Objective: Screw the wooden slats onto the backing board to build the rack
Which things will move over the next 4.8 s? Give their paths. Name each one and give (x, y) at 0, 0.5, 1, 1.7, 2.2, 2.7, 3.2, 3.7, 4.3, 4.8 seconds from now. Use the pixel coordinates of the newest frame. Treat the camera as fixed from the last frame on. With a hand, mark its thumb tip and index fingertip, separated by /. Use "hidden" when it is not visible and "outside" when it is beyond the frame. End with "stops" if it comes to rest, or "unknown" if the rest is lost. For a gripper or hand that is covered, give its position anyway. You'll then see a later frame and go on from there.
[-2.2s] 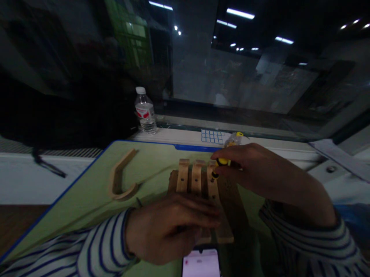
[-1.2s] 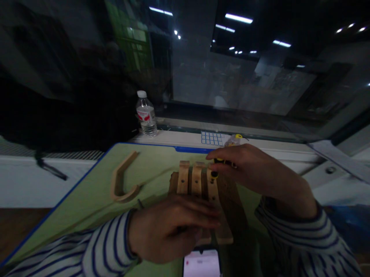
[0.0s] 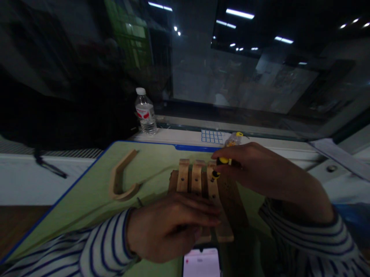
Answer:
right hand: (217, 168)/(210, 161) (215, 168)/(205, 169) (222, 167)/(202, 167) (217, 167)/(208, 163) (214, 169)/(214, 168) (215, 168)/(204, 164) (221, 166)/(205, 158) (217, 168)/(207, 160) (217, 167)/(207, 162) (223, 166)/(202, 157)

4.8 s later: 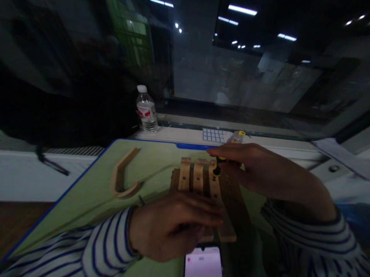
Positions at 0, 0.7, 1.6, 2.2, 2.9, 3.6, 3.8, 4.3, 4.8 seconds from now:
left hand: (209, 229)/(231, 228) (207, 233)/(231, 227) (207, 230)/(229, 225) (213, 197)/(219, 197) (221, 173)/(220, 170) (219, 173)/(220, 174) (218, 173)/(219, 176) (220, 172)/(218, 171) (218, 172)/(220, 173)
right hand: (226, 165)/(204, 156) (221, 166)/(208, 158) (215, 169)/(211, 170) (215, 166)/(208, 161) (219, 163)/(211, 157) (221, 161)/(215, 156) (220, 160)/(216, 156) (221, 163)/(215, 155) (221, 159)/(218, 159)

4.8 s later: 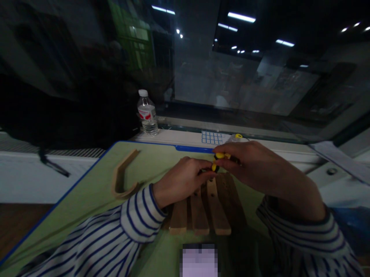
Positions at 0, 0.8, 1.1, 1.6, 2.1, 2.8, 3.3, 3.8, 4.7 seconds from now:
right hand: (218, 161)/(215, 161) (219, 163)/(211, 157) (218, 163)/(216, 165) (216, 163)/(214, 161) (221, 164)/(210, 162) (218, 162)/(217, 160) (220, 165)/(210, 153) (217, 163)/(217, 163) (221, 163)/(215, 165)

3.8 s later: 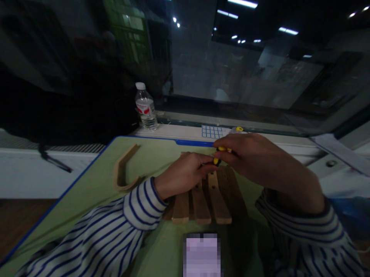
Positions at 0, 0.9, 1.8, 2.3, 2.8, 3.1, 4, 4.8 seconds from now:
left hand: (215, 168)/(218, 171) (216, 168)/(215, 171) (216, 167)/(217, 168) (216, 167)/(216, 172) (219, 167)/(219, 164) (218, 165)/(217, 165) (219, 165)/(220, 162) (216, 165)/(220, 163)
right hand: (218, 155)/(218, 156) (221, 156)/(215, 158) (221, 156)/(211, 145) (220, 153)/(214, 152) (218, 154)/(217, 156) (221, 156)/(215, 155) (218, 154)/(216, 153) (217, 154)/(219, 156)

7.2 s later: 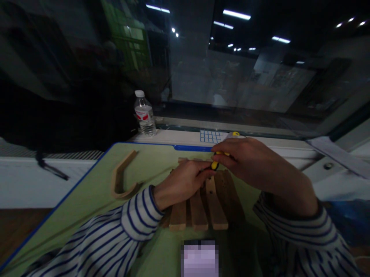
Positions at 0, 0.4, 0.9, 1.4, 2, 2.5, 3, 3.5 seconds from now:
right hand: (216, 158)/(216, 159) (215, 159)/(213, 157) (217, 158)/(208, 154) (215, 158)/(215, 159) (221, 161)/(213, 164) (214, 158)/(213, 158) (212, 161)/(212, 160) (217, 163)/(208, 162)

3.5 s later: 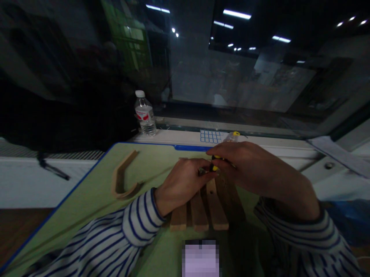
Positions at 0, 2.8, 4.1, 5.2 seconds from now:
right hand: (218, 163)/(208, 162) (215, 167)/(200, 155) (208, 163)/(204, 161) (210, 165)/(196, 159)

